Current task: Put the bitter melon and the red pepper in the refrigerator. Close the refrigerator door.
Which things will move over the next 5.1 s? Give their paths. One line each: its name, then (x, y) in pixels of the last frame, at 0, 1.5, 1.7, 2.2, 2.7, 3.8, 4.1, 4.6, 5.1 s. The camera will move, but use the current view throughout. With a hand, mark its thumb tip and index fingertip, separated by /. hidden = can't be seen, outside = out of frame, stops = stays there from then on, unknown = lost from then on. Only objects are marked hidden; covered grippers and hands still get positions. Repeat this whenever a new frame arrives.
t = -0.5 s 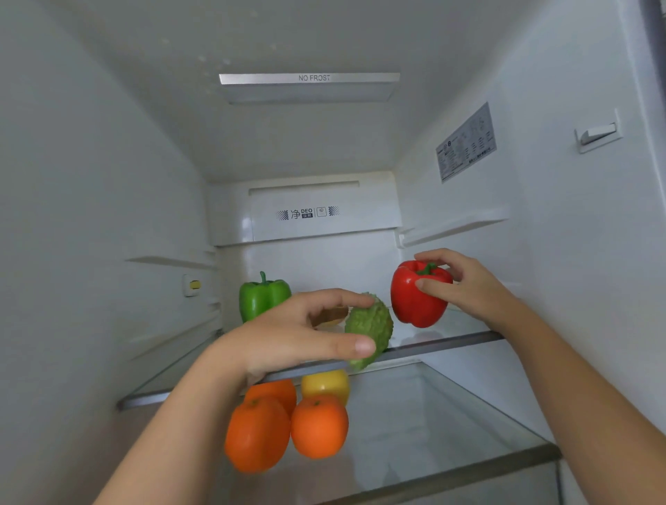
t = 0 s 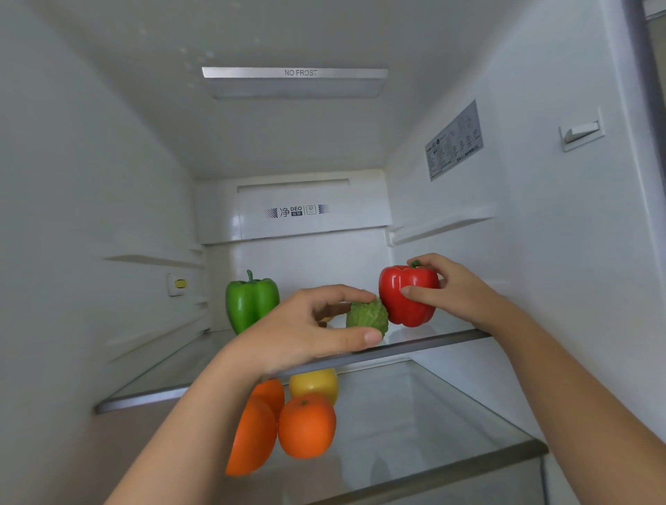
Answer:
left hand: (383, 340)/(389, 300) (330, 307)/(338, 282) (308, 308)/(310, 281) (283, 459)/(289, 419) outside unknown
right hand: (399, 287)/(403, 259) (402, 284)/(407, 252) (409, 269)/(415, 244) (359, 417)/(361, 366) outside unknown

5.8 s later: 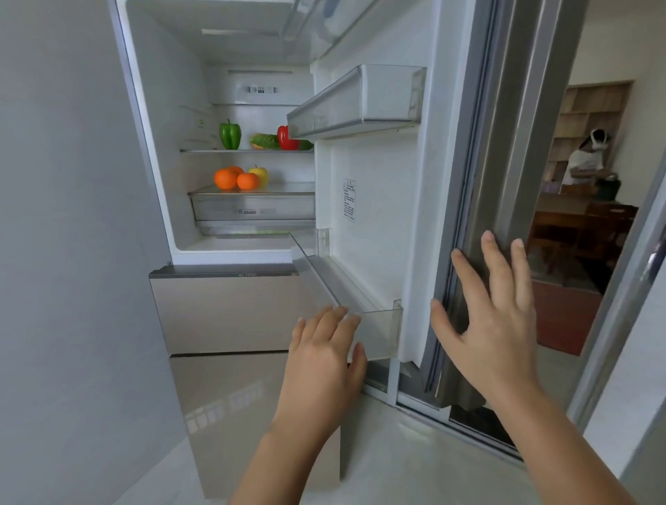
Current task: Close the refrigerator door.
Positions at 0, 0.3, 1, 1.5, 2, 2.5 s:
upper refrigerator door: (416, 187) (411, 192) (334, 198) (300, 191) (274, 191) (266, 188)
left hand: (355, 344)/(357, 323) (329, 352)/(329, 328) (140, 363)/(147, 343) (28, 336)/(44, 320) (29, 306)/(41, 296) (82, 253)/(87, 249)
right hand: (440, 293)/(459, 254) (404, 300)/(419, 257) (217, 308)/(213, 271) (119, 287)/(97, 260) (99, 270)/(95, 244) (144, 244)/(138, 219)

